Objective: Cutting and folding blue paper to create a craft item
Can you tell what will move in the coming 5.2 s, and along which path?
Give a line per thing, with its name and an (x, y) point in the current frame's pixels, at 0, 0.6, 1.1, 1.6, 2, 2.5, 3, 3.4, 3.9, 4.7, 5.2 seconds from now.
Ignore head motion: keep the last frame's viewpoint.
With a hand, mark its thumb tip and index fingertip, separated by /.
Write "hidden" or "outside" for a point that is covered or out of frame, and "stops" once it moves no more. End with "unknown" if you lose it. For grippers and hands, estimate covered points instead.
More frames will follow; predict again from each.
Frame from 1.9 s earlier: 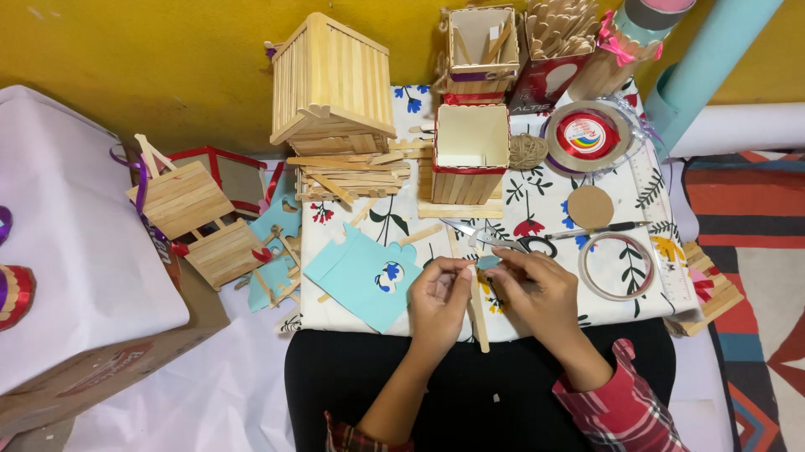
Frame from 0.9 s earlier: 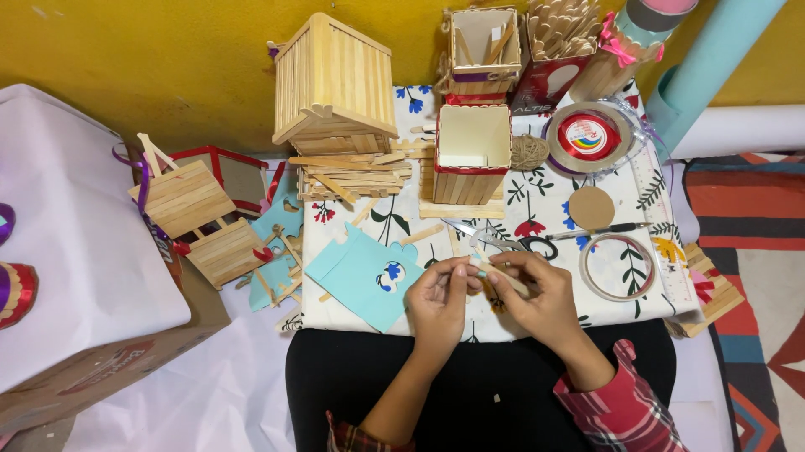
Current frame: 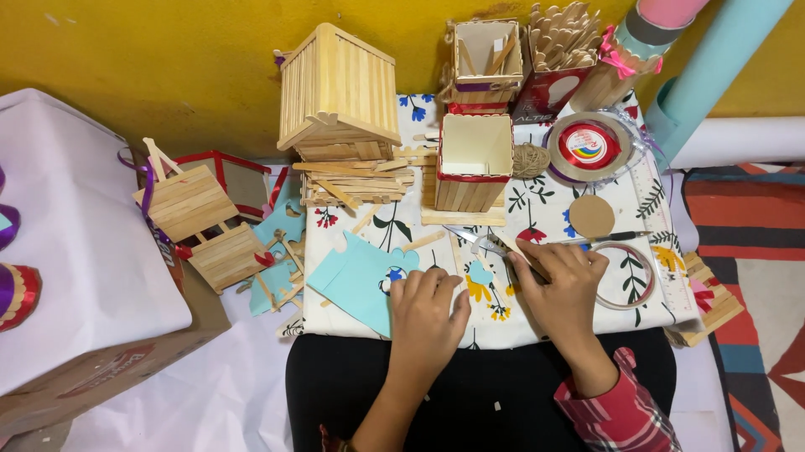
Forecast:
light blue paper sheet with cut-out hole: (360, 280) (372, 280) (379, 283) (460, 383) (455, 376) (450, 266) (440, 277) (388, 265) (383, 260) (399, 268) (410, 268)
black-handled scissors: (493, 245) (493, 245) (493, 245) (493, 245) (493, 245) (493, 245) (493, 245) (493, 245) (509, 255) stops
wooden popsicle stick: (517, 252) (520, 253) (526, 261) (525, 256) (525, 256) (525, 256) (525, 256) (523, 259) (523, 249) (531, 233) (531, 233)
small blue paper heart: (479, 272) (479, 272) (479, 272) (479, 272) (479, 272) (479, 272) (479, 272) (479, 272) (479, 272) (482, 276) (499, 268)
left hand: (464, 289)/(461, 280) (343, 255)/(323, 249) (362, 265)/(347, 252) (476, 345)/(458, 332) (465, 308)/(467, 311) (484, 344)/(457, 289) (492, 300)/(467, 298) (428, 264)/(439, 296) (425, 259)/(421, 262) (449, 277)/(427, 260) (461, 280)/(453, 279)
right hand: (512, 253)/(516, 244) (513, 251)/(519, 240) (511, 258)/(510, 250) (481, 326)/(481, 324) (480, 324)/(482, 321) (503, 278)/(513, 263) (499, 283)/(509, 256) (531, 280)/(537, 271) (535, 269)/(539, 265) (488, 271)/(487, 268) (499, 281)/(503, 276)

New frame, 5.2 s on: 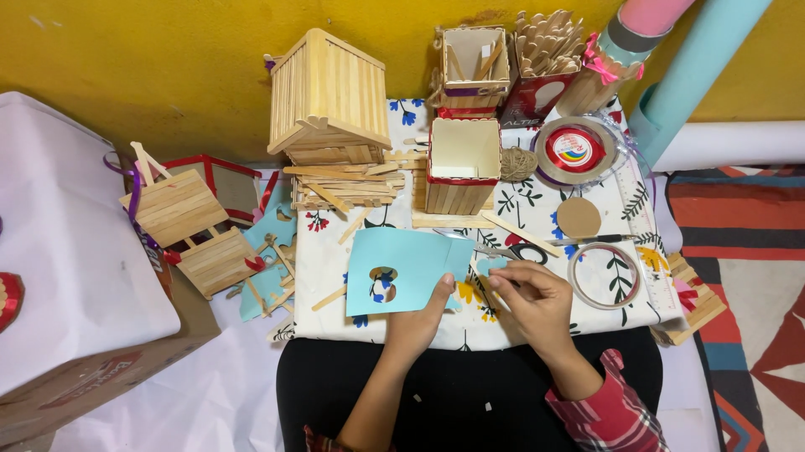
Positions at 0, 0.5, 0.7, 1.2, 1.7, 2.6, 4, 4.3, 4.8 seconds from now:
light blue paper sheet with cut-out hole: (405, 267) (415, 268) (410, 267) (416, 268) (413, 262) (421, 272) (416, 268) (403, 270) (393, 269)
small blue paper heart: (492, 266) (489, 275) (482, 276) (479, 282) (474, 288) (477, 282) (466, 291) hidden hidden
left hand: (454, 281)/(446, 280) (474, 274)/(440, 282) (465, 276)/(446, 278) (471, 287)/(451, 276) (462, 294)/(431, 263) (481, 298)/(457, 276) (474, 303)/(448, 271) (457, 298)/(434, 282) (448, 283)/(427, 276)
right hand: (491, 281)/(494, 276) (490, 280)/(493, 277) (488, 284)/(491, 275) (483, 286)/(491, 270) (476, 294)/(485, 276) (484, 284)/(480, 288) (479, 291)/(483, 297) (491, 278)/(491, 269) (522, 282)/(531, 272)

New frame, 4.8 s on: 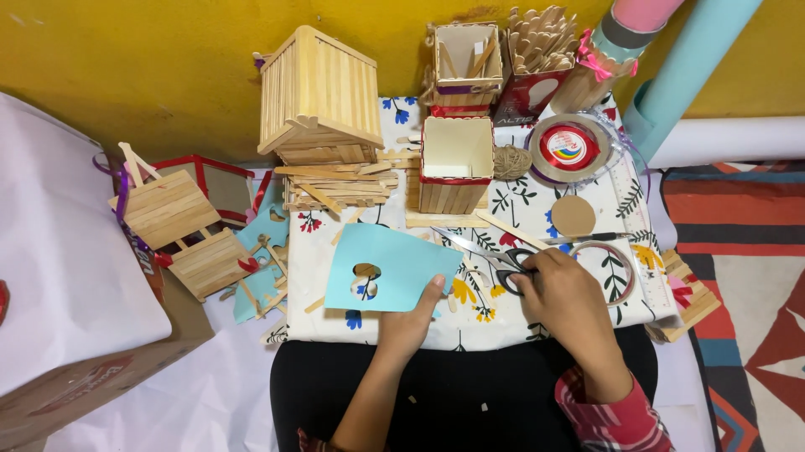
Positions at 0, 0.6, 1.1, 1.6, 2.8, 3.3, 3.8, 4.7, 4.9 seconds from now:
light blue paper sheet with cut-out hole: (387, 269) (353, 289) (362, 291) (365, 287) (366, 285) (369, 275) (367, 271) (373, 265) (372, 265)
black-handled scissors: (494, 256) (482, 307) (458, 317) (459, 317) (458, 315) stops
left hand: (443, 283)/(422, 275) (412, 281)/(413, 285) (429, 305)/(404, 287) (431, 303)/(411, 288) (430, 302)/(418, 293) (426, 304)/(415, 296) (420, 305)/(409, 292) (417, 303)/(403, 283) (417, 305)/(401, 282)
right hand: (517, 281)/(526, 270) (497, 368)/(458, 314) (470, 368)/(454, 341) (476, 370)/(459, 342) (478, 360)/(462, 349) (483, 368)/(462, 351) (478, 364)/(469, 354) stops

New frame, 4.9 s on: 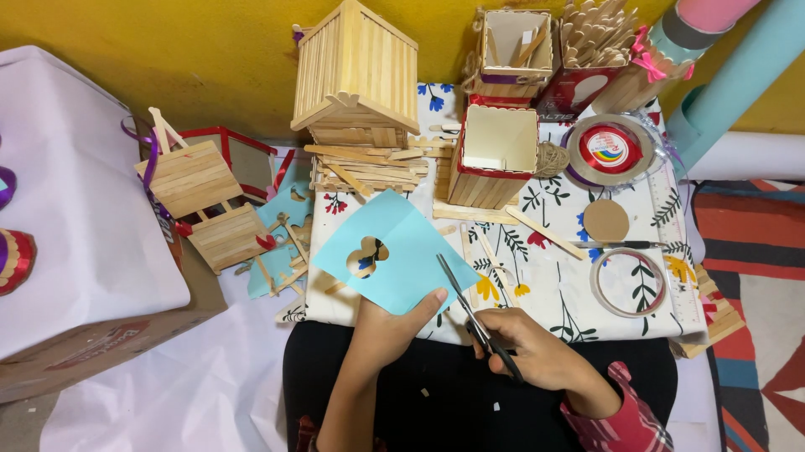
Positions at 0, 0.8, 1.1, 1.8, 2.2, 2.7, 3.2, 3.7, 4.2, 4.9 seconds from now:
light blue paper sheet with cut-out hole: (392, 254) (342, 247) (465, 266) (512, 238) (396, 195) (430, 209) (461, 231) (460, 227) (474, 226) (492, 228)
black-handled scissors: (473, 314) (511, 309) (559, 272) (581, 275) (479, 320) (479, 316) (485, 320) (482, 316) (482, 319) (479, 313)
left hand: (437, 298)/(420, 273) (406, 273)/(378, 250) (483, 316)/(471, 294) (484, 297)/(476, 289) (410, 263)/(402, 259) (433, 277)/(424, 274) (462, 307)/(444, 305) (459, 304)/(442, 302) (461, 301)/(442, 301) (460, 296)/(449, 286)
right hand: (500, 362)/(486, 357) (521, 378)/(502, 348) (501, 322)/(509, 301) (508, 296)/(517, 281) (524, 359)/(485, 370) (520, 351)/(486, 361) (517, 365)/(481, 358) (507, 362)/(483, 352) (488, 372)/(481, 351) (469, 365)/(462, 338)

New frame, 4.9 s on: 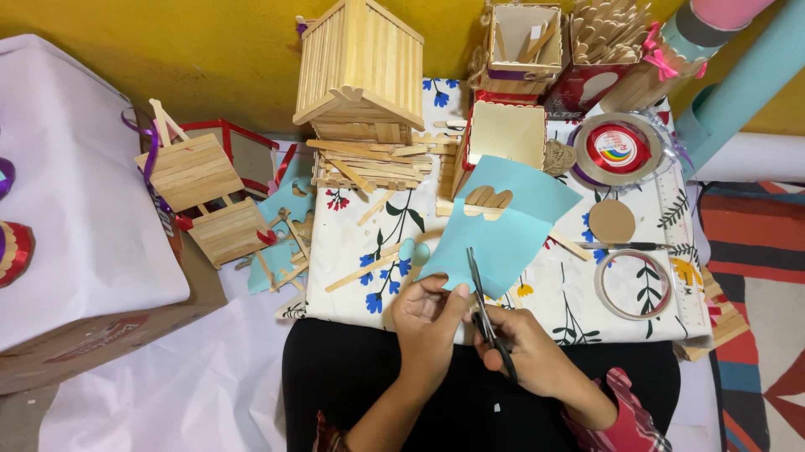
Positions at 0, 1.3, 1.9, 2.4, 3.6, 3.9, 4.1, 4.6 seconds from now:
light blue paper sheet with cut-out hole: (498, 226) (541, 271) (544, 287) (550, 289) (542, 316) (543, 317) (545, 315) (533, 319)
left hand: (464, 294)/(453, 285) (466, 299)/(457, 303) (467, 293)/(459, 298) (470, 298)/(462, 301) (468, 290)/(467, 291) (467, 294)/(465, 298) stops
right hand: (473, 364)/(466, 336) (477, 364)/(506, 357) (500, 355)/(502, 354) (490, 364)/(501, 357) (495, 355)/(492, 344) (503, 360)/(488, 335) (497, 362)/(492, 353) (510, 361)/(493, 329)

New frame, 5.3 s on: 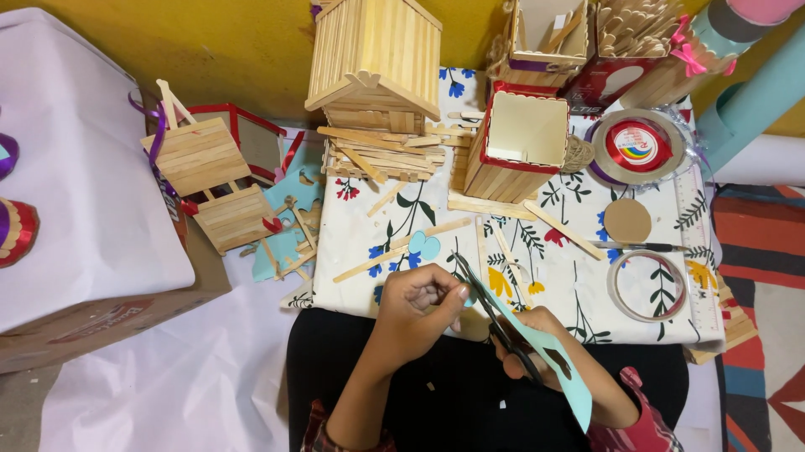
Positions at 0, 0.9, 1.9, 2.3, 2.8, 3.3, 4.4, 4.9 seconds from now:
light blue paper sheet with cut-out hole: (535, 342) (513, 322) (594, 222) stops
black-handled scissors: (493, 320) (496, 325) (527, 266) (548, 256) (555, 253) stops
small blue paper heart: (469, 299) hidden (444, 255) (484, 276) (506, 289) (512, 286) (511, 285) (509, 279)
left hand: (466, 298)/(464, 298) (457, 274)/(456, 271) (447, 256)/(437, 243) (493, 282)/(476, 269) (507, 301)/(500, 285) (510, 289)/(496, 287) stops
right hand: (493, 348)/(503, 361) (498, 346)/(505, 356) (546, 292)/(565, 284) (568, 278)/(567, 273) (515, 306)/(515, 282) (514, 287)/(521, 284) (515, 288)/(513, 278) (513, 287)/(516, 271)

